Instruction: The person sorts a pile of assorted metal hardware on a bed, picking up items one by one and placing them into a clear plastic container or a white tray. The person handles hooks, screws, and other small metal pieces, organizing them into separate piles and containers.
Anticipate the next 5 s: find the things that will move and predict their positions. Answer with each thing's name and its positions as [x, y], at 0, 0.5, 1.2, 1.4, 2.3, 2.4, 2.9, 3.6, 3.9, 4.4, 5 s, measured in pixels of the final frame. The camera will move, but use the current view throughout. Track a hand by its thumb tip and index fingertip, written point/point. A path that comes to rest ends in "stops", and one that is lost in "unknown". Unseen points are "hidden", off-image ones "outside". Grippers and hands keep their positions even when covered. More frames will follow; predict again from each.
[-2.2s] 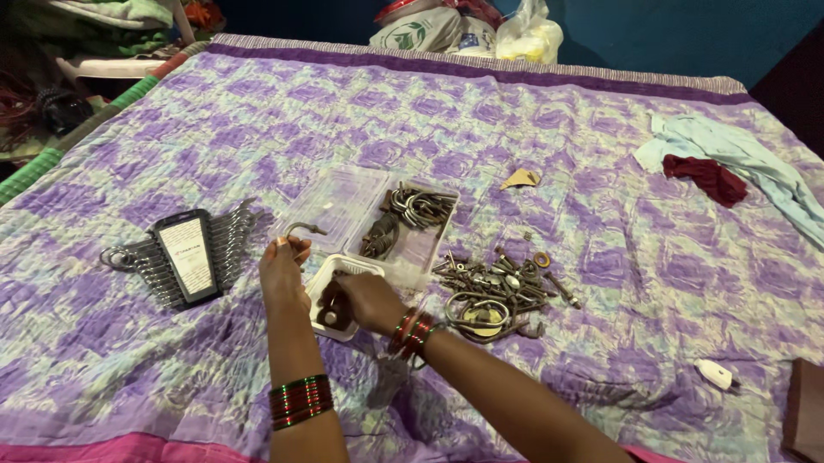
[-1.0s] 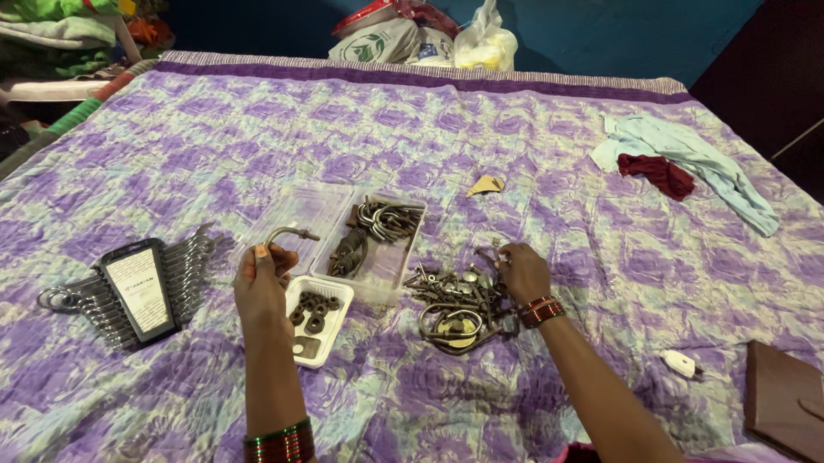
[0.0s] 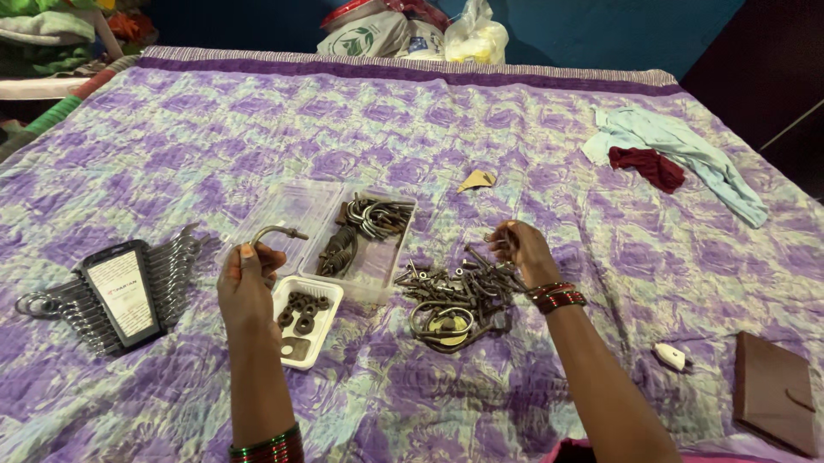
curved metal hook bolt: [269, 230] [275, 231] [279, 230] [279, 229] [288, 229] [289, 226] [315, 238] [316, 234] [315, 232] [289, 231] [272, 229]
copper-coloured washer: [509, 257] [509, 257] [509, 257] [509, 257] [509, 257] [509, 257] [510, 257] [512, 258] [513, 258] [537, 232] hidden
handful of silver washers: [505, 240] hidden hidden hidden hidden hidden hidden hidden hidden [542, 247] [421, 301]
left hand: [245, 246]/[267, 249] [250, 247]/[272, 252] [252, 248]/[272, 252] [253, 246]/[273, 250] [263, 244]/[282, 248] [264, 244]/[283, 249] [294, 249]/[311, 258] [292, 246]/[309, 254] [292, 246]/[310, 254] [266, 246]/[284, 251] [249, 246]/[272, 252]
right hand: [509, 224]/[497, 235] [487, 261]/[487, 270] [500, 269]/[506, 274] [508, 255]/[511, 263] [540, 259]/[544, 267] [552, 250]/[556, 257] [524, 234]/[526, 240] [516, 247]/[522, 257] [507, 260]/[507, 259] [545, 217]/[539, 221] [402, 275]/[398, 288]

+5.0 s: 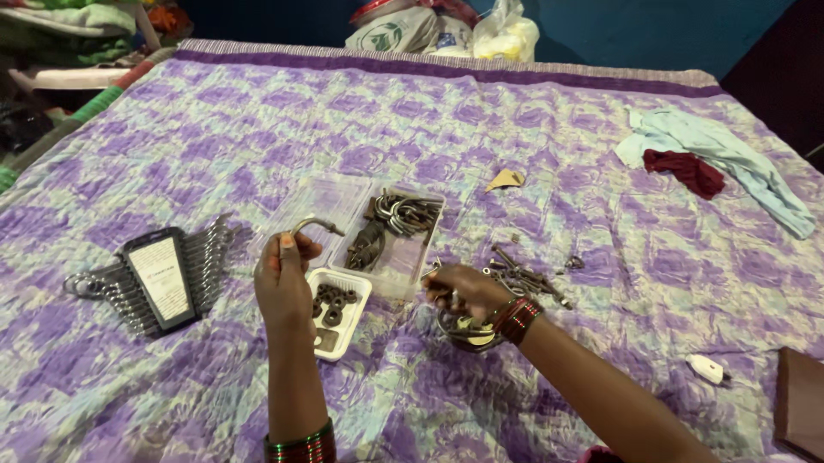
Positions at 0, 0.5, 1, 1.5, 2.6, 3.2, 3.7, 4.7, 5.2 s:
curved metal hook bolt: [309, 221] [294, 223] [302, 224] [321, 227] [328, 227] [417, 255] [416, 250] stops
handful of silver washers: [451, 300] [329, 315] [327, 336] stops
long thick bolt with nut: [556, 295] [556, 295] [556, 295] [556, 295] hidden [546, 280] [594, 314] stops
left hand: [287, 237]/[308, 244] [271, 238]/[292, 244] [279, 239]/[300, 246] [299, 239]/[317, 246] [307, 240]/[326, 247] [402, 255]/[407, 263] [402, 249]/[405, 260] stops
right hand: [431, 272]/[427, 285] [323, 311]/[319, 311] [442, 251]/[437, 251] [487, 285]/[475, 280] [474, 272]/[469, 262] [537, 273]/[536, 264] [579, 282]/[582, 286] [579, 274]/[576, 271] [581, 268]/[570, 261]

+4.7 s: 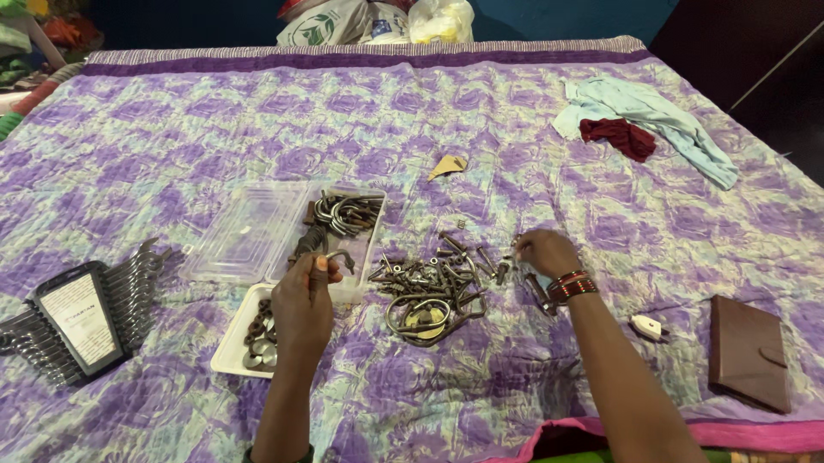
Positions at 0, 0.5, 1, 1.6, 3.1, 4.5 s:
curved metal hook bolt: [340, 253] [339, 253] [339, 254] [287, 249] [236, 248] [256, 246]
left hand: [323, 255]/[330, 266] [324, 255]/[331, 266] [323, 255]/[330, 268] [268, 248]/[285, 254] [207, 263]/[229, 266] [230, 257]/[250, 262]
right hand: [521, 253]/[518, 250] [522, 246]/[511, 240] [528, 238]/[514, 231] [446, 268]/[445, 260] [519, 244]/[514, 242] [528, 251]/[524, 245]

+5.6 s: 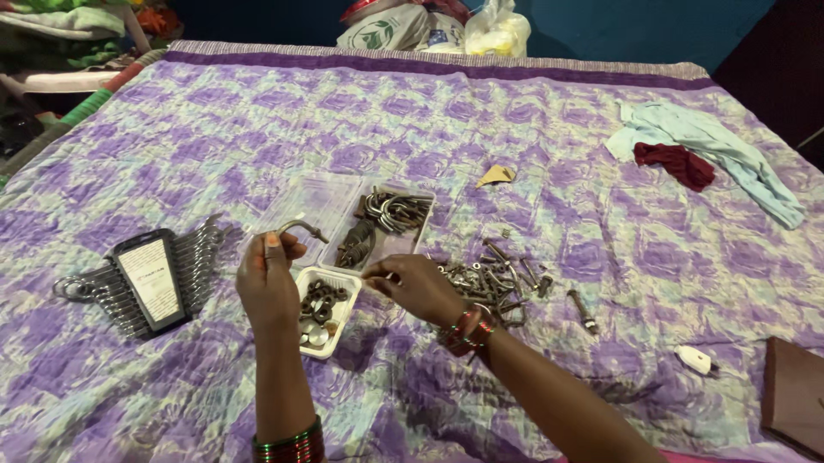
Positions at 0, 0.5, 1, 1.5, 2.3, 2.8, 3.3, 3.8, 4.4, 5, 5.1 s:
curved metal hook bolt: [297, 223] [288, 220] [297, 221] [357, 233] [365, 231] [366, 232] [366, 231] [368, 231] stops
metal ring nut: [369, 277] [319, 280] [335, 297] hidden hidden hidden hidden hidden hidden hidden hidden
shiny U-shaped hook bolt: [511, 316] [511, 316] [518, 299] [524, 283] [574, 268] [566, 259] [574, 249] [583, 251] stops
dark hook bolt: hidden hidden hidden hidden [552, 282] [577, 264] [572, 272] [567, 279] hidden hidden hidden
left hand: [271, 236]/[292, 240] [263, 235]/[283, 240] [269, 236]/[292, 240] [341, 233]/[352, 245] [346, 233]/[356, 245] [347, 234]/[359, 246] [346, 233]/[356, 245] [351, 233]/[359, 245] stops
right hand: [369, 285]/[363, 281] [340, 282]/[314, 275] [433, 272]/[421, 270] [530, 289]/[522, 276] [597, 248]/[593, 252] [605, 256]/[598, 254] [586, 261]/[578, 260] [605, 266]/[596, 268] [547, 270]/[542, 268] stops

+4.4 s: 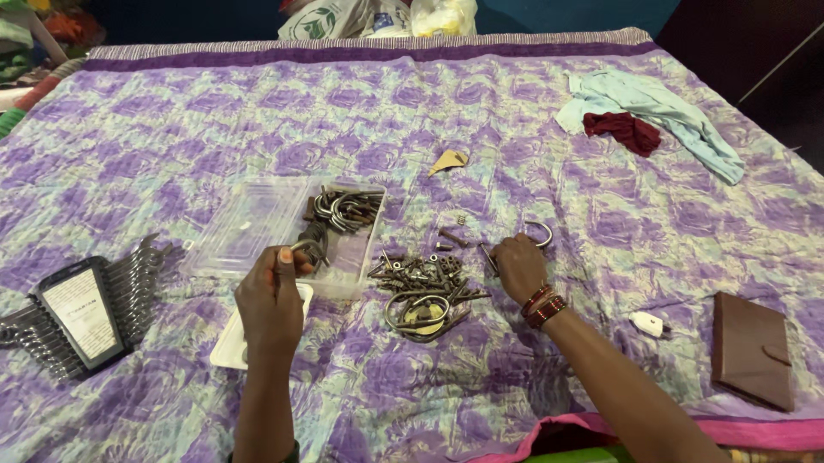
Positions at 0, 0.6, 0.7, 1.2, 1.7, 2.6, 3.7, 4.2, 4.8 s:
curved metal hook bolt: [306, 243] [309, 247] [308, 246] [306, 246] [296, 246] [253, 244] [238, 244] [268, 246] [254, 244]
slim steel bolt: [487, 258] [487, 258] [487, 258] [487, 258] [489, 266] [374, 196] hidden hidden hidden
left hand: [287, 246]/[299, 257] [290, 249]/[300, 260] [289, 249]/[300, 258] [286, 249]/[300, 260] [276, 248]/[292, 260] [227, 256]/[251, 260] [214, 256]/[240, 262] [245, 254]/[265, 263] [228, 255]/[253, 263]
right hand: [500, 257]/[496, 256] [497, 259]/[494, 257] [497, 258]/[492, 257] [511, 259]/[505, 252] [496, 274]/[485, 252] [375, 213]/[371, 190] [418, 239]/[412, 230] [490, 263]/[493, 253] [383, 252]/[399, 261]

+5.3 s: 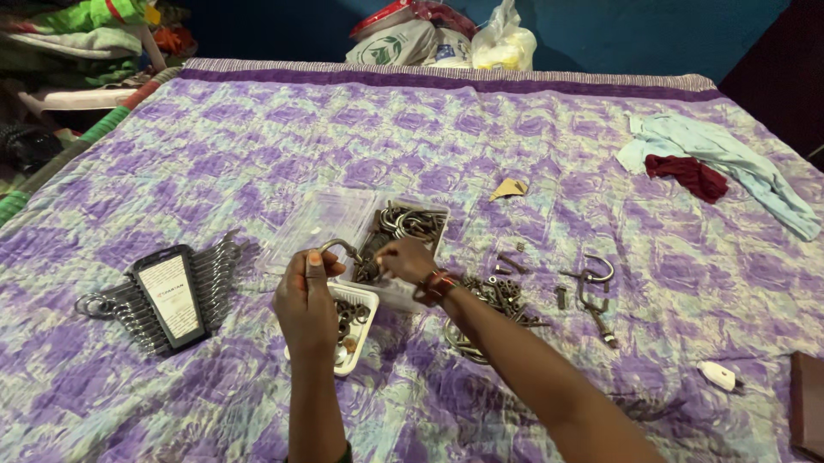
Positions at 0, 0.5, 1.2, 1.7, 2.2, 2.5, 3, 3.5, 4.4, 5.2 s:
curved metal hook bolt: [336, 242] [355, 239] [362, 243] [346, 243] [350, 240] [355, 243] [367, 245] [348, 241] [349, 239] [378, 245]
short rusty bolt: [511, 262] [511, 262] [512, 254] [387, 243] hidden hidden hidden hidden hidden hidden
small dark bolt: [501, 271] [501, 271] [501, 271] [501, 271] [501, 271] [501, 271] [497, 265] [463, 255] [404, 241] hidden
left hand: [313, 252]/[331, 258] [334, 249]/[352, 258] [344, 250]/[356, 257] [324, 251]/[340, 258] [329, 249]/[346, 257] [334, 251]/[349, 260] [345, 251]/[359, 261] [327, 249]/[344, 257] [326, 248]/[345, 258] [359, 249]/[372, 258]
right hand: [380, 256]/[376, 257] [517, 235]/[509, 231] [513, 258]/[515, 255] [385, 240]/[386, 247] [466, 238]/[460, 237] [548, 243]/[541, 240] [505, 267]/[495, 259] [469, 256]/[464, 253] [412, 246]/[403, 246] [502, 292]/[500, 291]

